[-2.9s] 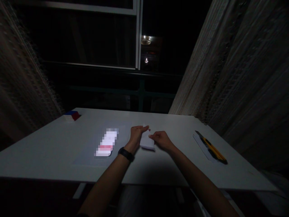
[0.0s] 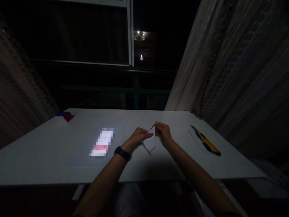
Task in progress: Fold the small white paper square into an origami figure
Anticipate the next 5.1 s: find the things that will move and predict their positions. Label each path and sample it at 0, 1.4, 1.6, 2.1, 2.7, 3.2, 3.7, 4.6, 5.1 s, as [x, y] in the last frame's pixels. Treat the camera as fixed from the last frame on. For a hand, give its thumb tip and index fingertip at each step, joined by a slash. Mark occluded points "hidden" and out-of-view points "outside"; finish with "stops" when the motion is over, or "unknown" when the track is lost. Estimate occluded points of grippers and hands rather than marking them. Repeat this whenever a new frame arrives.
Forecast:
small white folded paper: [150, 140] [161, 143] [164, 142] [163, 140] [156, 145] [154, 139] [154, 138] [154, 136] [151, 135]
left hand: [154, 134]/[150, 139] [154, 140]/[153, 141] [154, 140]/[154, 142] [151, 133]/[152, 134] [154, 138]/[151, 142] [151, 134]/[150, 138] [150, 129]/[150, 129] [151, 130]/[149, 124] [151, 131]/[150, 131]
right hand: [155, 123]/[155, 129] [160, 138]/[161, 138] [163, 137]/[164, 137] [163, 135]/[164, 135] [159, 139]/[157, 138] [162, 135]/[158, 134] [157, 136]/[153, 130] [156, 133]/[154, 129] [153, 129]/[153, 129]

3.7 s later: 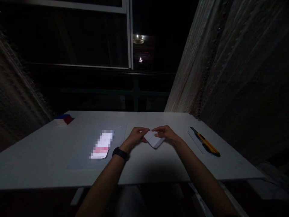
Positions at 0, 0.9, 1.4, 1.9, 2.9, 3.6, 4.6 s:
small white folded paper: [154, 139] [154, 137] [151, 136] [151, 135] [152, 134] [148, 128] [151, 132]
left hand: [150, 130]/[150, 131] [150, 131]/[149, 125] [150, 132]/[149, 132] [151, 134]/[151, 131] [150, 133]/[151, 130] [147, 129]/[145, 129] [142, 123]/[146, 121]
right hand: [156, 137]/[153, 131] [156, 134]/[153, 131] [153, 131]/[152, 131] [155, 130]/[156, 127] [157, 129]/[155, 126] [151, 130]/[152, 127] [157, 127]/[156, 122]

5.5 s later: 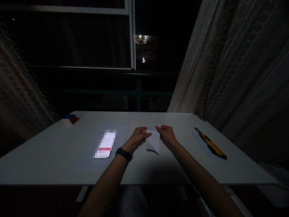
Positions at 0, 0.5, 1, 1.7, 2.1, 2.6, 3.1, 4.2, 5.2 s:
small white folded paper: [154, 140] [152, 136] [150, 138] [151, 139] [149, 140] [146, 127] [144, 121] [157, 122] [156, 120]
left hand: [153, 134]/[152, 131] [152, 132]/[150, 132] [151, 133]/[149, 133] [151, 136]/[151, 132] [150, 137]/[151, 134] [136, 120]/[142, 122] [148, 128]/[150, 128] [153, 131]/[151, 127] [148, 128]/[149, 123]
right hand: [156, 127]/[160, 133] [158, 126]/[159, 130] [159, 134]/[155, 134] [161, 136]/[155, 131] [158, 138]/[152, 133] [159, 130]/[157, 127] [152, 130]/[150, 127] [154, 127]/[155, 129] [152, 123]/[155, 124]

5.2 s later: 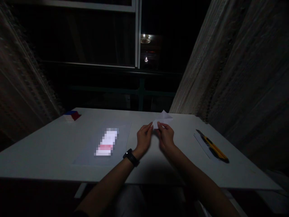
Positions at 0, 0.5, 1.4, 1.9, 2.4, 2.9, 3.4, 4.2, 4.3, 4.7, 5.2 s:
small white folded paper: [162, 119] [161, 119] [164, 121] [165, 119] [161, 121] [162, 120] [168, 122] [167, 122] [167, 122] [167, 121] [166, 115]
left hand: [153, 128]/[154, 123] [152, 128]/[154, 124] [154, 129]/[156, 126] [160, 131]/[160, 135] [161, 133]/[160, 137] [161, 133]/[160, 137] [155, 129]/[158, 126] [154, 128]/[155, 126] [154, 128]/[155, 126] [152, 125]/[152, 124] [156, 128]/[156, 128]
right hand: [157, 123]/[160, 124] [158, 122]/[160, 124] [155, 124]/[156, 124] [159, 127]/[159, 126] [157, 130]/[156, 129] [157, 128]/[159, 130] [158, 124]/[160, 125] [158, 122]/[158, 125] stops

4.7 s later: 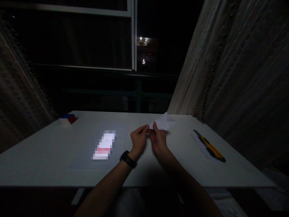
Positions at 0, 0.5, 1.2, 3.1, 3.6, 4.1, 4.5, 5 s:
small white folded paper: [163, 122] [162, 117] [160, 119] [163, 120] [162, 120] [162, 120] [160, 120] [157, 119]
left hand: [148, 127]/[148, 125] [153, 129]/[152, 129] [157, 132]/[157, 138] [158, 132]/[157, 132] [156, 131]/[155, 129] [155, 131]/[155, 125] [151, 129]/[151, 124] [149, 127]/[147, 123]

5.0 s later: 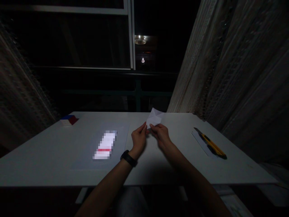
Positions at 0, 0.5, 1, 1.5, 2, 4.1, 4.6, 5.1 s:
small white folded paper: [154, 118] [154, 117] [153, 121] [149, 119] [147, 118] [153, 118] stops
left hand: [147, 126]/[145, 122] [147, 127]/[146, 122] [151, 128]/[150, 128] [149, 128]/[147, 128] [148, 127]/[146, 127] [150, 128]/[148, 128] [153, 133]/[150, 133] [153, 133]/[151, 136]
right hand: [150, 125]/[152, 125] [150, 127]/[153, 125] [152, 130]/[154, 125] [147, 134]/[149, 127] [145, 134]/[149, 127] [151, 127]/[154, 130] [153, 127]/[156, 129] [153, 127]/[158, 130]

